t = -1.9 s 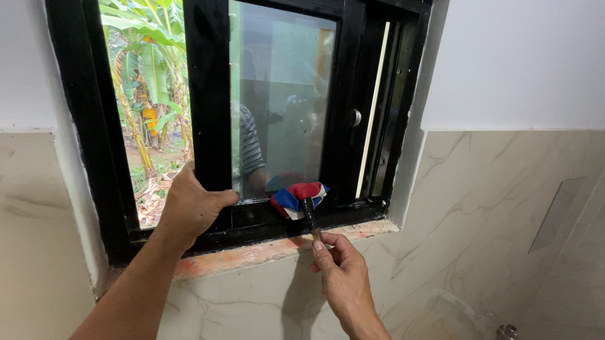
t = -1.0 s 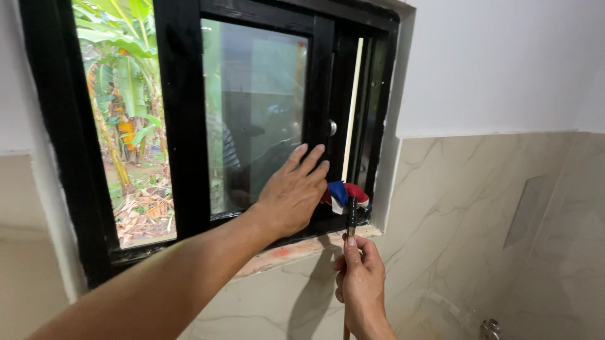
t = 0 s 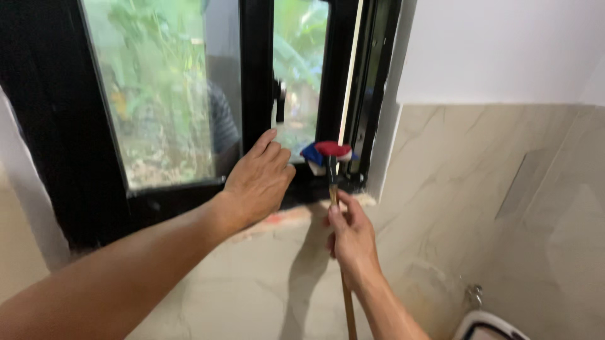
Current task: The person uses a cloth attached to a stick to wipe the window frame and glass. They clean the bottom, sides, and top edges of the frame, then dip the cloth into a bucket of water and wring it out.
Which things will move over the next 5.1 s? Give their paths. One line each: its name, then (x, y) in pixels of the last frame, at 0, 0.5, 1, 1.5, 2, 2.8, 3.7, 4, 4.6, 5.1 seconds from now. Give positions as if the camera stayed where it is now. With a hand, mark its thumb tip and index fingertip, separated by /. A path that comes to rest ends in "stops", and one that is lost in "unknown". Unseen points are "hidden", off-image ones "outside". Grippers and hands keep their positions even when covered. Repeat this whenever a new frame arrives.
wooden stick with red, blue and white cloth head: (333, 187) (303, 195) (311, 193) (336, 184) (366, 186) (381, 213) (428, 242) (432, 247) (437, 262) (447, 278)
black-framed sliding window panel: (165, 85) (176, 103) (176, 103) (176, 103) (176, 103) (176, 103) hidden hidden hidden hidden
left hand: (282, 178)/(279, 174) (281, 201)/(286, 196) (277, 205)/(288, 196) (307, 212)/(307, 186) (333, 217)/(318, 183) (364, 212)/(353, 184) (411, 221)/(408, 191) (414, 228)/(414, 201) (420, 237)/(415, 216) (427, 255)/(420, 241)
right hand: (334, 209)/(336, 195) (316, 213)/(311, 192) (325, 207)/(316, 189) (353, 201)/(348, 187) (372, 206)/(369, 193) (392, 239)/(394, 218) (426, 265)/(429, 254) (431, 268)/(434, 260) (435, 281)/(435, 272) (448, 300)/(451, 288)

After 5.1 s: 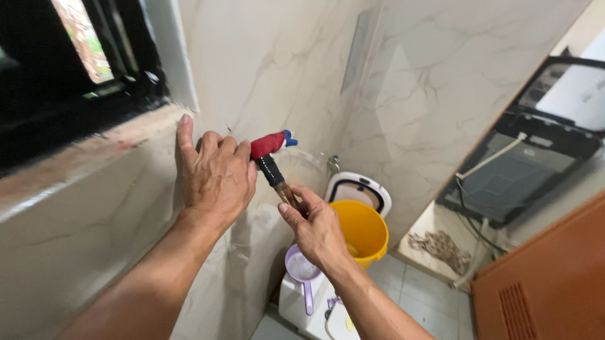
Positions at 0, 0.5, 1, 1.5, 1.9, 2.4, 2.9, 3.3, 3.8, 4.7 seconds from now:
wooden stick with red, blue and white cloth head: (278, 183) (301, 205) (298, 211) (303, 232) (298, 238) (298, 234) (302, 247) (311, 258) (305, 260) (319, 276)
left hand: (253, 165)/(244, 151) (292, 186)/(274, 167) (299, 195)/(274, 172) (293, 213)/(277, 191) (293, 225)/(272, 200) (292, 229)/(274, 203) (299, 257)/(291, 238) (308, 266)/(298, 247) (302, 270)/(290, 250) (308, 256)/(294, 245)
right hand: (281, 205)/(285, 191) (304, 227)/(308, 208) (302, 239)/(309, 222) (305, 255)/(311, 242) (298, 259)/(305, 245) (300, 254)/(304, 242) (301, 256)/(306, 248) (312, 271)/(313, 259) (308, 275)/(308, 255) (322, 291)/(316, 264)

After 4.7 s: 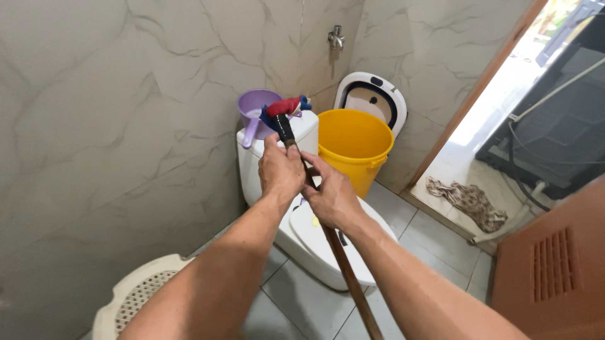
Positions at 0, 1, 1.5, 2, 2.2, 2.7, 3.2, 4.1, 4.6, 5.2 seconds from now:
wooden stick with red, blue and white cloth head: (306, 174) (372, 139) (422, 110) (435, 102) (414, 109) (393, 96) (348, 77) (311, 60) (322, 61) (344, 82)
left hand: (295, 148)/(280, 135) (313, 145)/(303, 142) (323, 151)/(311, 147) (319, 171)/(311, 168) (319, 169)/(312, 165) (299, 158)/(289, 159) (243, 145)/(232, 139) (232, 161)/(225, 158) (254, 156)/(238, 148) (289, 154)/(280, 151)
right hand: (305, 189)/(302, 154) (323, 166)/(315, 149) (332, 166)/(321, 162) (321, 177)/(311, 172) (316, 178)/(307, 172) (301, 166)/(289, 162) (242, 137)/(236, 139) (215, 118)/(216, 133) (232, 127)/(235, 141) (289, 156)/(282, 159)

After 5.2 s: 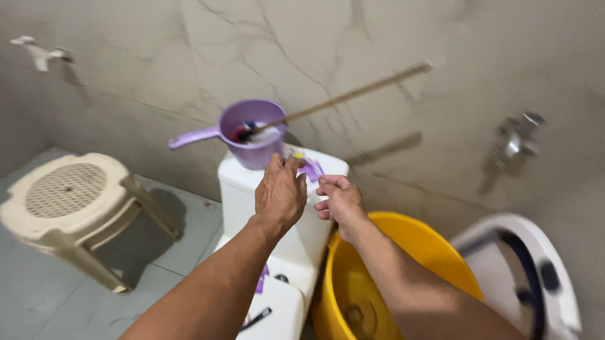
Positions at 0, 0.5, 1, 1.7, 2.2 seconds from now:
left hand: (303, 178)/(301, 167) (342, 227)/(340, 214) (341, 271)/(346, 252) (347, 298)/(350, 284) (353, 299)/(346, 287)
right hand: (323, 184)/(320, 181) (377, 245)/(374, 240) (402, 271)/(398, 264) (371, 290)/(369, 285) (364, 295)/(365, 296)

